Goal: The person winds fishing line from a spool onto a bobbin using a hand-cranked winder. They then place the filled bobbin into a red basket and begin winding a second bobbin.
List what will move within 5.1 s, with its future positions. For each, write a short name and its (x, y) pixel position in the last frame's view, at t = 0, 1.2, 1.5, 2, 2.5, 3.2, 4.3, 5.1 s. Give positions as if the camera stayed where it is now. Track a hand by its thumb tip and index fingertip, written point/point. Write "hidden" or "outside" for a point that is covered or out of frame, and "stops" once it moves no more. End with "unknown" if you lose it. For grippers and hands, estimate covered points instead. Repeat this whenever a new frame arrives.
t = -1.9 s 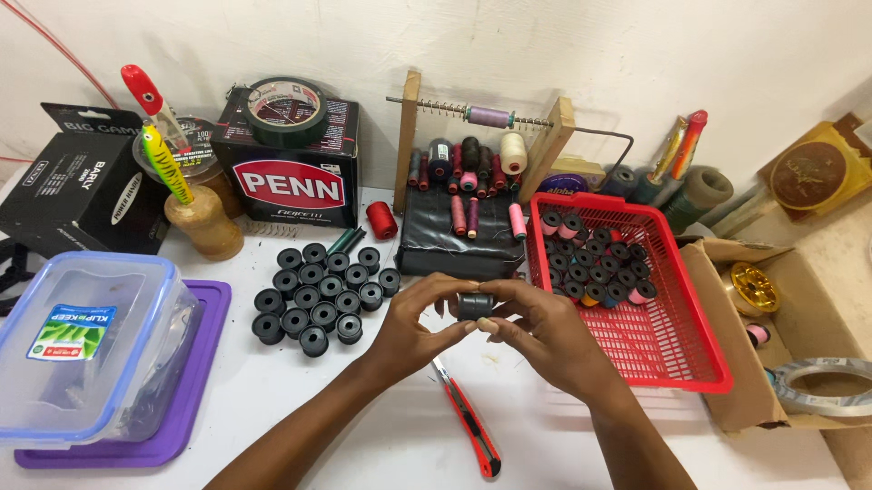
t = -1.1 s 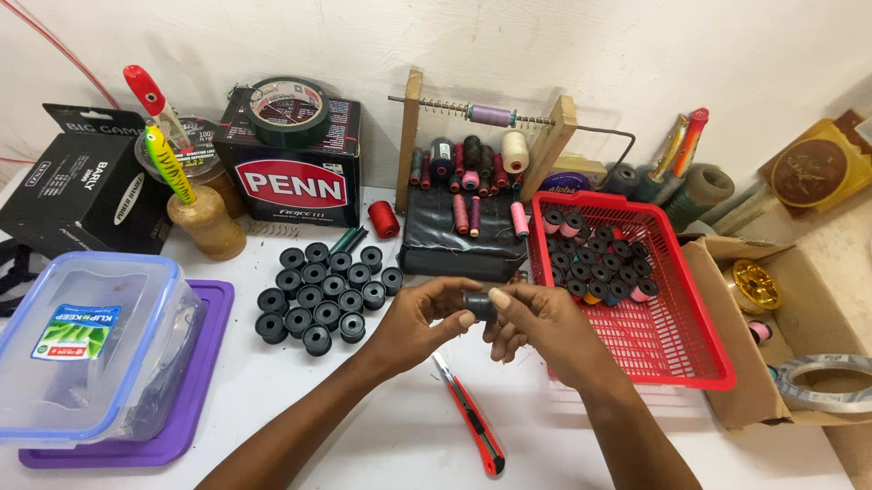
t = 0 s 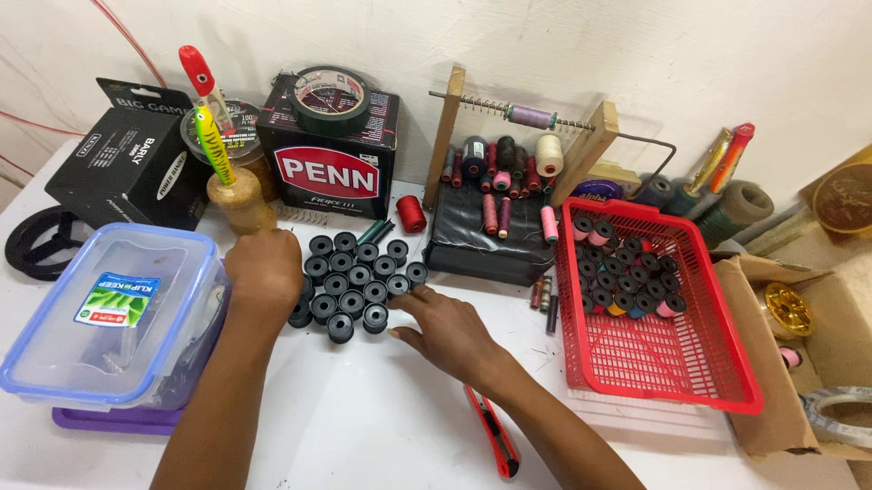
black plastic bobbin: (375, 318) (519, 274) (515, 274) (512, 274) (493, 239) (495, 239) (490, 235) (520, 263)
left hand: (281, 261)/(279, 256) (512, 290)/(522, 254) (511, 286)/(521, 258) (507, 290)/(517, 260) (484, 251)/(484, 222) (487, 251)/(481, 228) (484, 243)/(478, 222) (514, 265)/(513, 247)
right hand: (395, 325)/(389, 300) (537, 273)/(528, 260) (527, 279)/(521, 259) (525, 279)/(518, 257) (531, 168)/(542, 165) (530, 183)/(526, 182) (500, 213)/(502, 221) (504, 285)/(501, 288)

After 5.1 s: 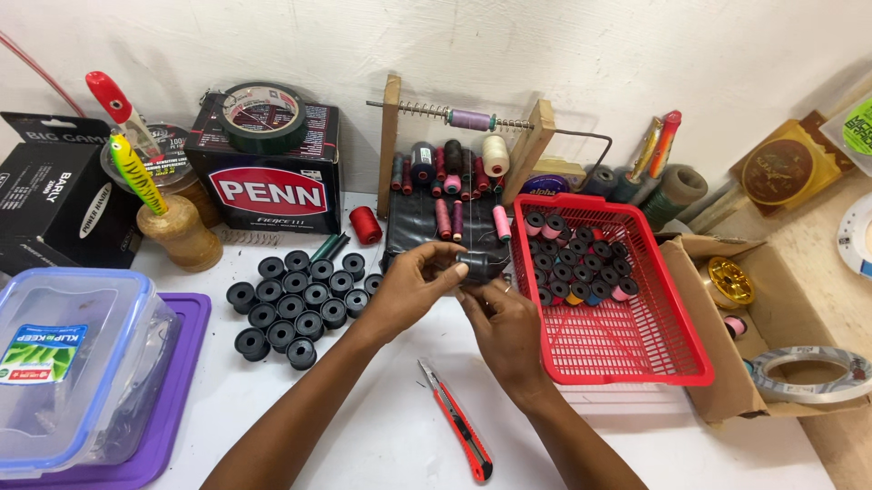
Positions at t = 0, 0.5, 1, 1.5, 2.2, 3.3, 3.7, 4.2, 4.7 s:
black plastic bobbin: (471, 267) (470, 270) (462, 298) (457, 308) (451, 284) (455, 282) (455, 278) (460, 275) (469, 277)
left hand: (467, 268)/(465, 251) (467, 264)/(471, 254) (459, 291)/(460, 286) (457, 310)/(453, 295) (449, 298)/(450, 274) (454, 300)/(454, 273) (455, 292)/(457, 271) (458, 286)/(459, 264) (471, 296)/(466, 267)
right hand: (459, 290)/(456, 294) (468, 284)/(466, 288) (464, 292)/(461, 287) (467, 289)/(460, 286) (470, 297)/(461, 268) (480, 287)/(462, 271) (471, 297)/(450, 276) (464, 298)/(475, 255) (454, 299)/(487, 258)

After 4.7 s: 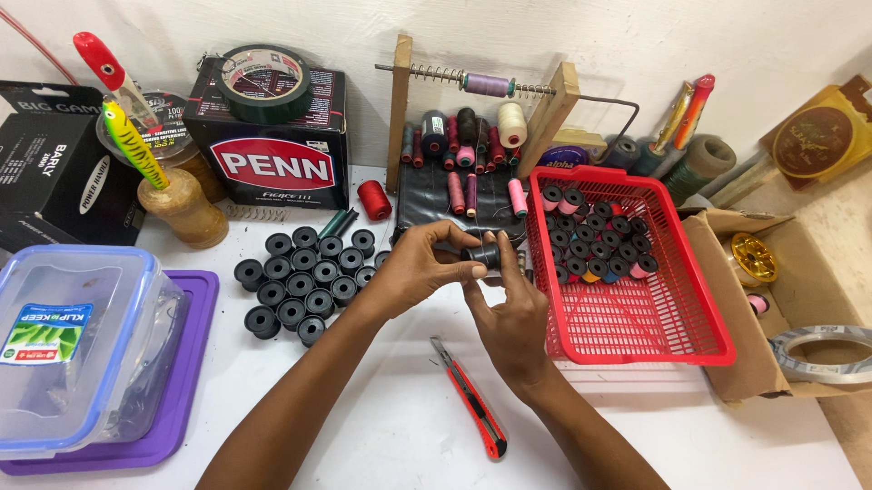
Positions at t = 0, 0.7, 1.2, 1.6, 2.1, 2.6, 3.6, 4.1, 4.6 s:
left hand: (487, 273)/(480, 244) (490, 275)/(485, 241) (490, 282)/(492, 245) (483, 278)/(487, 227) (481, 273)/(469, 203) (477, 270)/(483, 234) (469, 274)/(482, 236) (472, 286)/(482, 227) (470, 273)/(471, 198)
right hand: (468, 277)/(504, 234) (475, 272)/(506, 236) (465, 277)/(509, 245) (478, 272)/(498, 234) (499, 267)/(501, 237) (489, 268)/(496, 237) (497, 263)/(492, 233) (482, 271)/(491, 229) (479, 272)/(491, 232)

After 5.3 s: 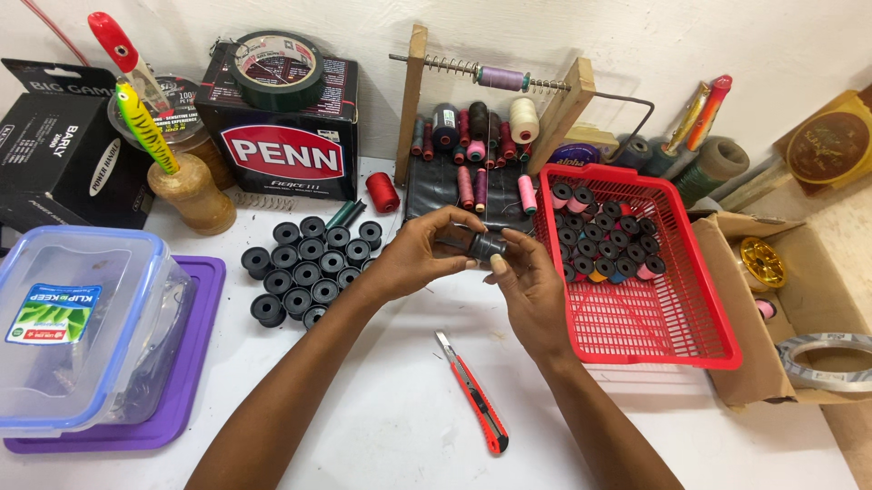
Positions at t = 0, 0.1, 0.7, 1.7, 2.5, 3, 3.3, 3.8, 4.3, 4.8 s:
black plastic bobbin: (488, 248) (488, 248) (488, 249) (496, 264) (496, 255) (482, 271) (479, 291) (478, 293) (480, 298) (480, 300)
left hand: (478, 269)/(485, 229) (478, 269)/(483, 225) (479, 266)/(480, 229) (490, 288)/(490, 249) (486, 281)/(487, 234) (473, 288)/(471, 250) (476, 311)/(467, 272) (471, 309)/(466, 291) (472, 312)/(464, 302) (472, 316)/(463, 308)
right hand: (496, 263)/(505, 233) (493, 266)/(504, 234) (493, 265)/(500, 235) (525, 255)/(503, 250) (522, 255)/(506, 243) (506, 270)/(494, 253) (498, 296)/(491, 272) (498, 301)/(490, 278) stops

